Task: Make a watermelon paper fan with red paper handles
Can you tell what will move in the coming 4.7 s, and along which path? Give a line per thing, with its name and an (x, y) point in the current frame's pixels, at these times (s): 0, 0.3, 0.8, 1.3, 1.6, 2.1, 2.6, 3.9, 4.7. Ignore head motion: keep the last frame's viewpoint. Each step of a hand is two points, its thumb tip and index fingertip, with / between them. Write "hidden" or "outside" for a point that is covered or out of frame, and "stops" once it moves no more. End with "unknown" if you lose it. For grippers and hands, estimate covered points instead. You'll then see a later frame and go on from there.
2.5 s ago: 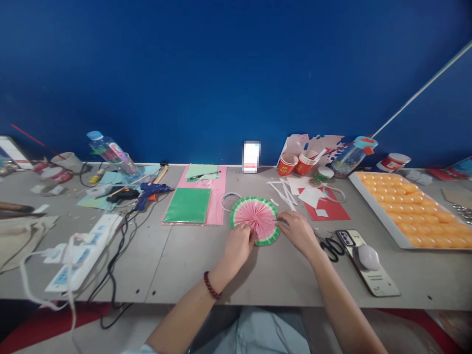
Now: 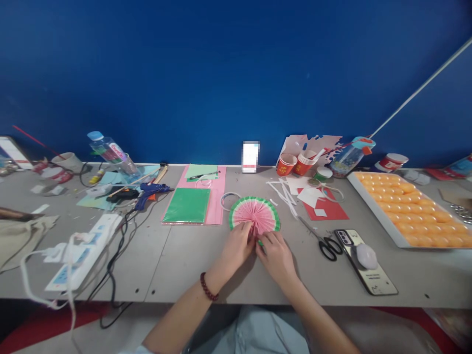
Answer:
pink and green pleated paper fan: (254, 216) (255, 216) (257, 213) (257, 211) (257, 210) (256, 197) (254, 188) stops
red paper sheet: (329, 209) (329, 209) (329, 209) (329, 209) (329, 209) (329, 209) (329, 209) hidden (263, 228)
left hand: (251, 235)/(256, 228) (246, 233)/(254, 232) (253, 229)/(257, 228) (250, 230)/(256, 224) (253, 231)/(257, 222) (246, 226)/(244, 210) (250, 230)/(254, 216) (252, 232)/(256, 222) (251, 221)/(251, 226)
right hand: (261, 243)/(257, 242) (265, 241)/(260, 244) (278, 232)/(275, 228) (275, 230)/(273, 232) (278, 227)/(275, 229) (283, 203)/(281, 205) (282, 204)/(279, 204) unknown

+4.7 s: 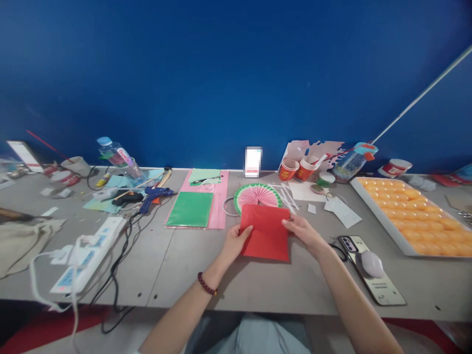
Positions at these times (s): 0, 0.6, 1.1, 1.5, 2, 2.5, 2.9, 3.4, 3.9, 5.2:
red paper sheet: (265, 233) (265, 229) (268, 235) (281, 220) (258, 217) (258, 215) (254, 210) (264, 216) (266, 214) (263, 217)
left hand: (254, 226)/(254, 231) (250, 223)/(252, 223) (244, 225)/(247, 224) (245, 224)/(245, 218) (241, 227)/(246, 216) (247, 217)/(246, 210) (252, 211)/(249, 207) (251, 214)/(248, 209) (246, 213)/(247, 212) (244, 209)/(247, 209)
right hand: (282, 219)/(277, 219) (281, 226)/(277, 222) (290, 226)/(287, 229) (301, 239)/(290, 234) (258, 248)/(252, 236) (272, 244)/(265, 235) (269, 235)/(268, 240) (275, 208)/(270, 208) (279, 213)/(276, 212) (278, 211)/(278, 213)

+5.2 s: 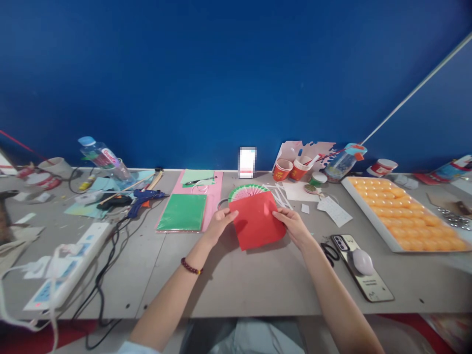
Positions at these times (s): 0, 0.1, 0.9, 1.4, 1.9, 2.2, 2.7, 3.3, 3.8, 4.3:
red paper sheet: (257, 220) (256, 217) (259, 262) (248, 242) (254, 241) (253, 246) (251, 246) (252, 246) (257, 246) (253, 245)
left hand: (239, 212)/(242, 212) (244, 217)/(244, 216) (238, 214)/(254, 231) (256, 234)/(254, 236) (258, 234)/(259, 234) (254, 225)/(253, 225) (253, 224)/(251, 225) (253, 224)/(251, 225) (247, 219)/(246, 232) (244, 217)/(245, 222)
right hand: (273, 213)/(273, 215) (273, 212)/(274, 215) (271, 229)/(271, 232) (267, 216)/(260, 221) (266, 217)/(265, 219) (261, 219)/(260, 221) stops

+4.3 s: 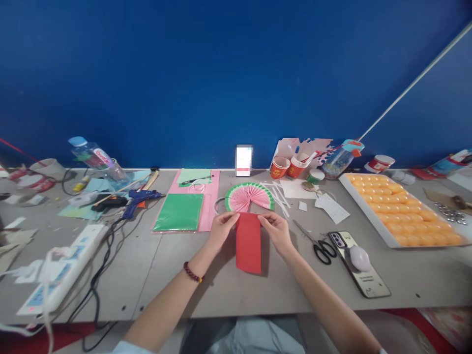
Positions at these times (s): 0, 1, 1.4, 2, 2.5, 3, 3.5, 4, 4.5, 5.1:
red paper sheet: (249, 244) (259, 263) (249, 233) (248, 233) (244, 246) (246, 243) (246, 242) (253, 238) (258, 235) (260, 236)
left hand: (240, 216)/(241, 221) (251, 234)/(244, 238) (237, 214)/(230, 221) (237, 225)/(241, 213) (249, 231)/(251, 227) (248, 228)/(249, 224) (247, 227)/(251, 222) (248, 230)/(249, 226) (246, 233)/(249, 230) (248, 239)/(256, 239)
right hand: (259, 217)/(259, 220) (249, 229)/(248, 231) (255, 226)/(256, 226) (260, 220)/(260, 220) (253, 227)/(253, 229) (258, 221)/(255, 221) (258, 219)/(255, 220) (264, 216)/(262, 217) (270, 213)/(266, 214) (266, 214)/(265, 215)

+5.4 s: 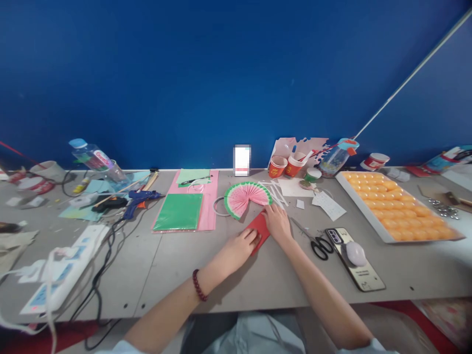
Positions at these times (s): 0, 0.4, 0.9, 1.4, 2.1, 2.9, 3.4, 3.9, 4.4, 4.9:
left hand: (251, 250)/(261, 241) (260, 284)/(265, 244) (261, 282)/(265, 242) (261, 281)/(266, 244) (262, 280)/(265, 243) (255, 289)/(261, 252) (257, 283)/(259, 251) stops
right hand: (264, 213)/(264, 212) (266, 212)/(265, 211) (259, 258)/(255, 235) (283, 239)/(277, 225) (269, 252)/(262, 237) (278, 238)/(274, 229) (263, 240)/(265, 232) (263, 236)/(264, 237) (266, 227)/(266, 229) (272, 214)/(271, 217)

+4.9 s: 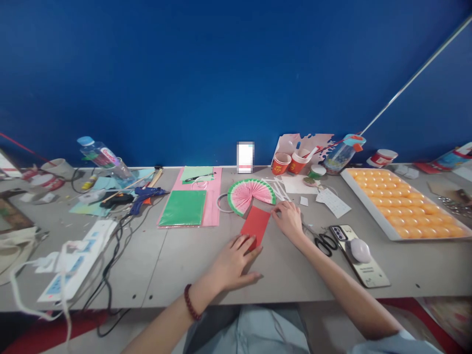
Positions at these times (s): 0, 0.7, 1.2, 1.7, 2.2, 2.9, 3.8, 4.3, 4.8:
red paper sheet: (254, 228) (255, 223) (256, 224) (253, 229) (254, 229) (257, 244) (251, 254) (249, 255) (248, 255)
left hand: (261, 278)/(263, 248) (259, 242)/(259, 245) (260, 246)/(257, 250) (255, 266)/(252, 270) (245, 244)/(246, 232) (248, 247)/(251, 228) (239, 238)/(245, 227) (242, 244)/(245, 227) (242, 244)/(244, 227)
right hand: (275, 210)/(274, 214) (270, 222)/(268, 221) (269, 223)/(268, 221) (269, 223)/(268, 221) (272, 223)/(268, 221) (266, 241)/(261, 245) (265, 242)/(255, 230) (252, 245)/(245, 228) (254, 245)/(248, 229)

